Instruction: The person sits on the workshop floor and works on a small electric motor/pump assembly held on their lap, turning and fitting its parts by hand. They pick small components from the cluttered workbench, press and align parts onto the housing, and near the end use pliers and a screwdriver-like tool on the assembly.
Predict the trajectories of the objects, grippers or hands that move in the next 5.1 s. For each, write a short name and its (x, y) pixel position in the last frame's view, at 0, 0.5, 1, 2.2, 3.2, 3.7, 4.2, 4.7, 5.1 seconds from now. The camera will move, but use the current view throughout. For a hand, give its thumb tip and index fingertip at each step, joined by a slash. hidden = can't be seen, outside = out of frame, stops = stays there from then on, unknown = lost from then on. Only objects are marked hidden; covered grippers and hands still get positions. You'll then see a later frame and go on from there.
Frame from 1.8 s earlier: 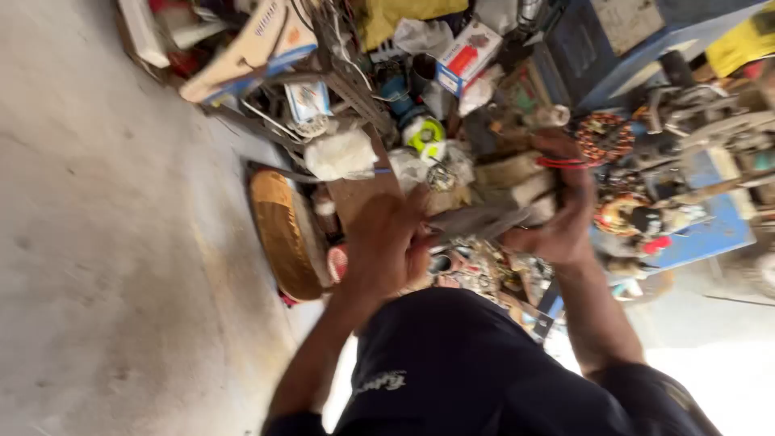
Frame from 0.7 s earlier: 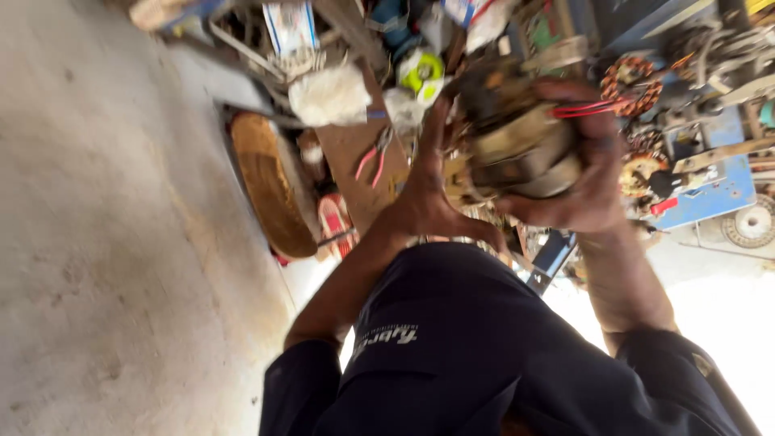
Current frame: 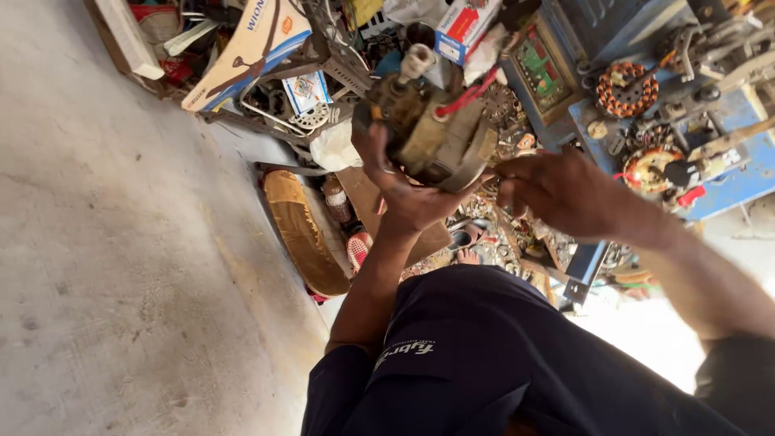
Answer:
fan motor with cream plastic arm: (436, 139) (437, 138) (453, 142) (568, 219) (563, 258) (510, 265) (491, 260) (495, 280) (490, 275)
left hand: (485, 180)/(381, 134) (505, 178)/(381, 145) (516, 197)/(408, 155) (574, 257)/(571, 189) (553, 284)/(591, 289) (514, 277)/(534, 286) (486, 267)/(505, 279) (483, 290)/(501, 307) (360, 190)/(370, 189)
right hand: (507, 183)/(489, 169) (497, 164)/(507, 153) (510, 183)/(519, 181) (576, 257)/(572, 193) (574, 276)/(567, 250) (531, 289)/(527, 251) (494, 273)/(500, 256) (496, 296)/(504, 272) (502, 293)/(507, 268)

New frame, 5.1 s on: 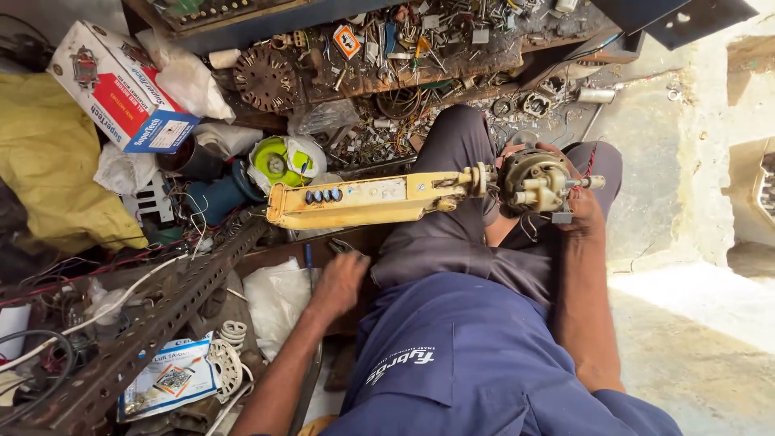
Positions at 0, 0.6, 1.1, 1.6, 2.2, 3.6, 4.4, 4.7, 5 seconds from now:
fan motor with cream plastic arm: (533, 182) (535, 177) (531, 177) (527, 175) (521, 168) (525, 156) stops
blue metal cabinet door: (672, 15) (672, 15) (672, 15) (713, 9) outside outside stops
white cylindrical capacitor: (566, 5) (566, 5) (566, 5) (566, 5) (566, 5) (468, 14) (457, 16) stops
left hand: (359, 270)/(362, 261) (344, 303)/(339, 279) (468, 99)/(471, 89) (699, 83)/(748, 21) (524, 67)/(531, 60) (467, 38)/(475, 2) outside outside (566, 2)/outside
right hand: (565, 191)/(540, 144) (564, 201)/(542, 136) (553, 209)/(543, 140) (529, 206)/(537, 146) (521, 201)/(528, 140) (524, 186)/(527, 133) stops

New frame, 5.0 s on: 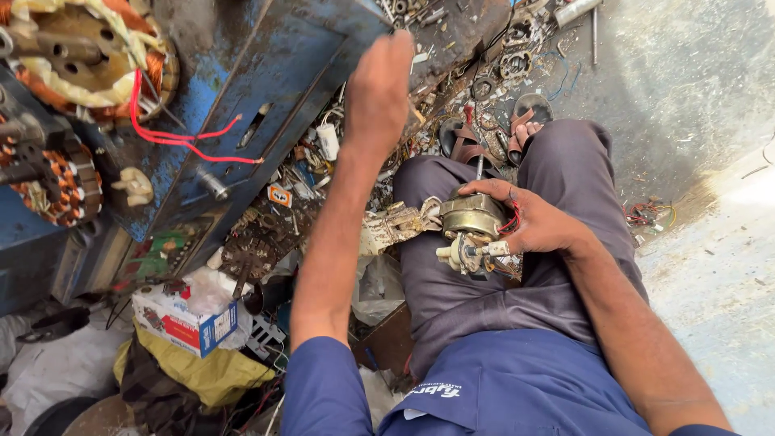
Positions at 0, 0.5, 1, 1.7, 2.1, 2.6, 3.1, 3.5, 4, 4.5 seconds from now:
fan motor with cream plastic arm: (472, 220) (472, 220) (472, 219) (470, 221) (467, 217) (471, 210) (472, 238) (460, 249) (469, 232) (466, 231)
left hand: (403, 62)/(407, 45) (439, 132)/(412, 86) outside/(463, 5) unknown
right hand: (486, 256)/(461, 194) (490, 253)/(462, 192) (490, 254)/(462, 191) (487, 254)/(460, 194) (485, 252)/(458, 192) (494, 244)/(460, 183) (497, 272)/(464, 203) (482, 271)/(456, 209) (478, 259)/(468, 199) (493, 197)/(485, 176)

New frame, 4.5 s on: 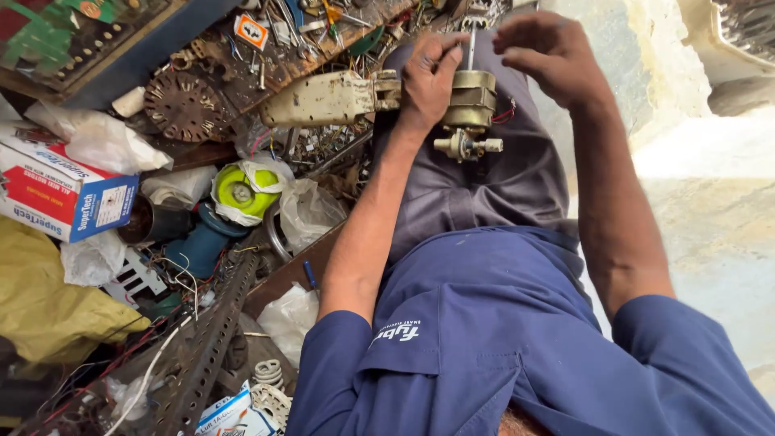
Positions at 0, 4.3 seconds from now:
left hand: (456, 51)/(464, 40) (474, 92)/(469, 92)
right hand: (507, 58)/(502, 37) (506, 55)/(499, 61)

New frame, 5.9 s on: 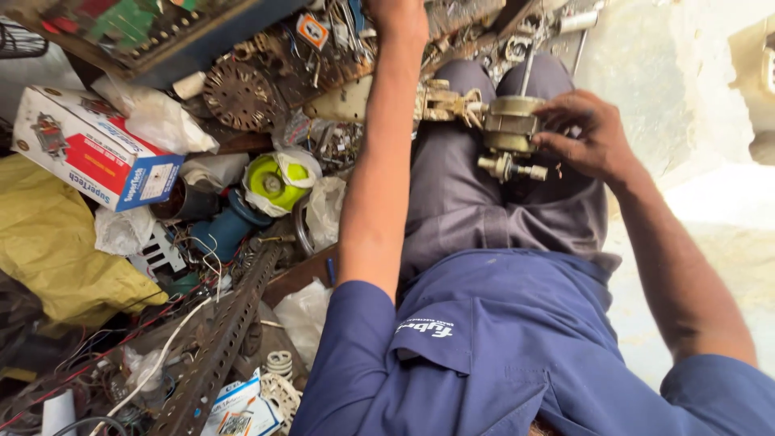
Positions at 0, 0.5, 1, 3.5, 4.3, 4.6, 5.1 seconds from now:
fan motor with cream plastic arm: (511, 126) (508, 132) (510, 134) (530, 116) (529, 118) (524, 117) (537, 104)

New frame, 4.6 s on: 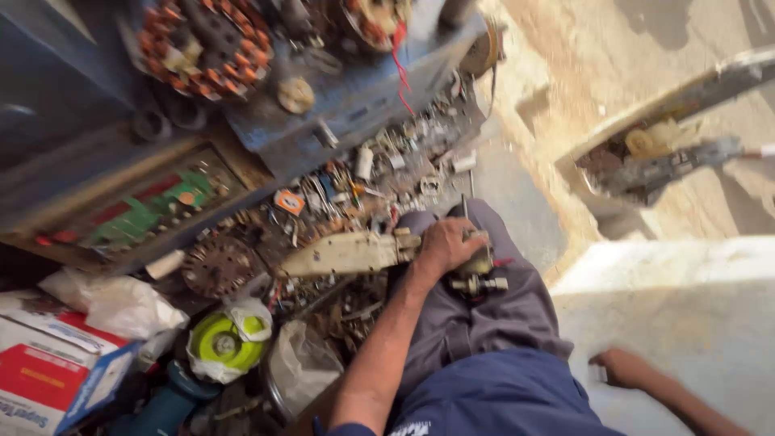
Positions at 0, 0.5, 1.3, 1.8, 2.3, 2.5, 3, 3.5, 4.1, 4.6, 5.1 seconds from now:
fan motor with cream plastic arm: (472, 258) (481, 249) (478, 239) (491, 237) (491, 237) (494, 240) (499, 250) (500, 254) (501, 257) stops
left hand: (488, 236)/(474, 226) (487, 224)/(479, 224) (457, 214)/(457, 206) (499, 245)/(499, 240) (504, 239)/(498, 229) (509, 238)/(501, 226) (510, 239)/(506, 237) (508, 246)/(518, 239) (509, 250)/(521, 244) (514, 244)/(516, 240) (511, 246)/(525, 243)
right hand: (596, 363)/(589, 341) (501, 263)/(496, 229) (501, 246)/(495, 225) (500, 237)/(496, 219) (499, 236)/(495, 220) (498, 236)/(494, 219) (499, 238)/(493, 221) (501, 243)/(495, 224) (506, 246)/(499, 227) stops

